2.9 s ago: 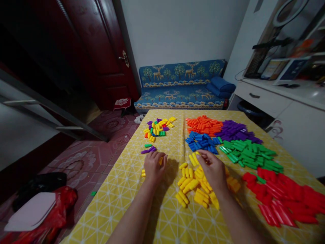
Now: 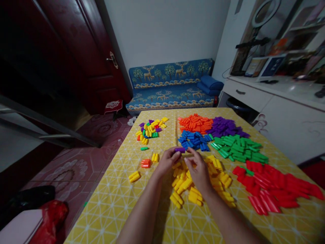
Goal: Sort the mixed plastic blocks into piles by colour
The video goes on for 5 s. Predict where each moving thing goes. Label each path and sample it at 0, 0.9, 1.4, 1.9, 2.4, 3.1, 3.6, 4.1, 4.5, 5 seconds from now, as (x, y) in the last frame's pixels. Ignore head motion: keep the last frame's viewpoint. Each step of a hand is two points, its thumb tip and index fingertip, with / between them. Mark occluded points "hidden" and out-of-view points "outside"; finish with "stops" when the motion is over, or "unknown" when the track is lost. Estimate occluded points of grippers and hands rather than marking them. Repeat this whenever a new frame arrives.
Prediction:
purple double block: (181, 151) (167, 151) (171, 153) hidden hidden hidden hidden hidden hidden hidden
green block: hidden hidden hidden hidden hidden hidden (159, 140) (157, 142) (161, 144) (175, 150)
left hand: (180, 152)/(182, 149) (151, 144)/(163, 141) (151, 144)/(166, 139) (148, 145)/(161, 139) (162, 146)/(164, 143) (159, 139)/(159, 134) (161, 143)/(158, 138) (154, 145)/(156, 143) (158, 146)/(160, 145) (164, 151)/(166, 144)
right hand: (186, 159)/(187, 149) (224, 131)/(230, 125) (170, 157)/(165, 150) (220, 125)/(225, 122) (178, 159)/(177, 153) (176, 164)/(171, 163) (175, 164)/(171, 163) (176, 164)/(171, 163) (175, 165)/(171, 162) (174, 162)/(176, 151)

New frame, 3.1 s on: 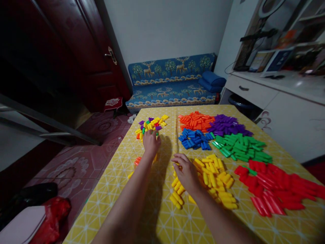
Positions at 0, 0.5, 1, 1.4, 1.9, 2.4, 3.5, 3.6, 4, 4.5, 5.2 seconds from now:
green block: hidden (158, 138) (156, 141) (160, 143) (175, 149) (177, 149) (179, 154) (179, 156) (184, 158) hidden hidden
yellow block: hidden hidden hidden hidden (167, 155) (174, 159) hidden hidden hidden hidden hidden
left hand: (159, 137)/(159, 132) (160, 141)/(158, 136) (153, 143)/(155, 142) (158, 145)/(159, 144) (164, 150)/(165, 143) (169, 151)/(173, 146) (176, 154)/(180, 153) (175, 154)/(180, 153) (178, 157)/(182, 155) (164, 154)/(163, 146) (172, 153)/(173, 147)
right hand: (176, 164)/(171, 162) (175, 164)/(171, 163) (175, 164)/(171, 162) (175, 164)/(171, 162) (174, 161)/(175, 150) (175, 162)/(173, 156) (186, 160)/(182, 151) (185, 161)/(181, 150) (184, 159)/(181, 155) (226, 146)/(235, 141) (203, 150)/(201, 146)

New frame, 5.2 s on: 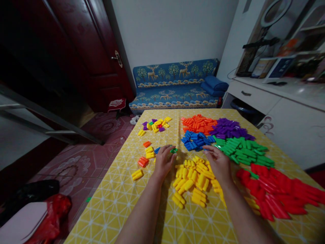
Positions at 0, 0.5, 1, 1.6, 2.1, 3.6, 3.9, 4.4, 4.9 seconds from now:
blue block: (157, 150) (157, 150) (158, 149) (176, 154) (176, 155) hidden hidden hidden hidden
green single block: (174, 150) (192, 156) hidden hidden hidden hidden hidden hidden hidden
yellow double block: (149, 150) (149, 150) (149, 150) (149, 150) (149, 150) (182, 158) (198, 151) (194, 156) (195, 156)
left hand: (175, 154)/(176, 148) (177, 154)/(179, 150) (164, 157)/(165, 147) (173, 151)/(176, 149) (174, 152)/(174, 150) (183, 157)/(183, 149) (165, 148)/(166, 148) (163, 146)/(166, 147) (177, 152)/(183, 149)
right hand: (205, 151)/(204, 147) (191, 156)/(190, 152) (229, 148)/(239, 143) (192, 155)/(191, 146) (180, 156)/(175, 148) (181, 163)/(179, 155) (197, 153)/(200, 150) (196, 161)/(195, 161) (180, 168)/(174, 165)

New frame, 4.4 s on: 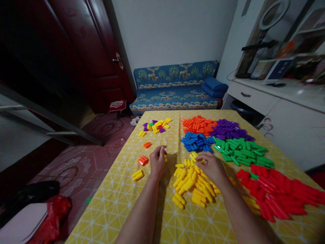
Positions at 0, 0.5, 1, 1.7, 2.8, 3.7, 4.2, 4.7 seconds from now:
orange triple block: (143, 161) (143, 161) hidden hidden (174, 165) (182, 165) hidden hidden
orange double block: (147, 145) (147, 145) (147, 145) (147, 145) (147, 145) (151, 144) (169, 152) (179, 163)
yellow triple block: (159, 160) (159, 160) (155, 155) (172, 153) hidden hidden hidden hidden
left hand: (164, 147)/(166, 147) (178, 153)/(183, 150) (149, 152)/(146, 149) (175, 154)/(175, 149) (162, 147)/(172, 145) (156, 150)/(155, 144) (168, 153)/(169, 152) (160, 169)/(158, 161)
right hand: (196, 162)/(195, 161) (180, 169)/(175, 166) (191, 162)/(188, 161) (184, 160)/(184, 152) (175, 172)/(169, 159) (180, 159)/(178, 158) (181, 157)/(182, 149) (182, 159)/(180, 158)

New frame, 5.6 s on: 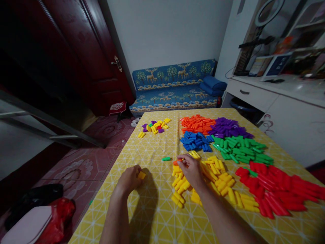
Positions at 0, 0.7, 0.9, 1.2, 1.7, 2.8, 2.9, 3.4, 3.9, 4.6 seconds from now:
yellow double block: (141, 176) (181, 159) (180, 160) (177, 160) hidden hidden hidden hidden hidden hidden
orange double block: (176, 163) (184, 165) stops
green single block: (167, 159) (167, 158) (167, 158) (167, 158) (184, 159) hidden hidden hidden hidden hidden
left hand: (141, 180)/(142, 173) (183, 160)/(184, 162) (176, 153)/(179, 159) (167, 161)/(171, 155) (179, 156)/(176, 160) (169, 148)/(171, 151) (168, 145)/(169, 146) (163, 131)/(162, 124) (161, 135)/(157, 136) (166, 130)/(166, 126)
right hand: (178, 161)/(177, 159) (187, 155)/(186, 153) (186, 156)/(185, 154) (187, 157)/(185, 156) (181, 158)/(180, 157) (175, 168)/(172, 161) stops

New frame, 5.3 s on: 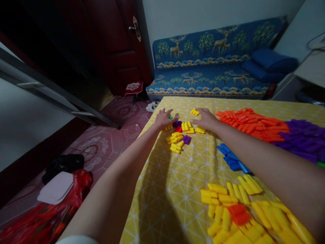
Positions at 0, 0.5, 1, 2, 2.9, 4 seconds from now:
bunch of mixed colour blocks: (179, 130) (175, 138) (169, 168) (166, 165) stops
yellow double block: hidden hidden hidden (230, 220) (220, 197) (220, 197)
purple block: (187, 140) (187, 140) (192, 204) (191, 200) (199, 184) outside
left hand: (178, 118)/(172, 110) (178, 122)/(177, 117) (161, 160)/(164, 151) (224, 223)/(228, 204) (197, 181)/(201, 176) (209, 194)/(212, 194)
right hand: (188, 122)/(194, 110) (178, 124)/(177, 123) (190, 180)/(181, 164) (229, 226)/(228, 201) (239, 215)/(230, 202) (288, 174)/(287, 158)

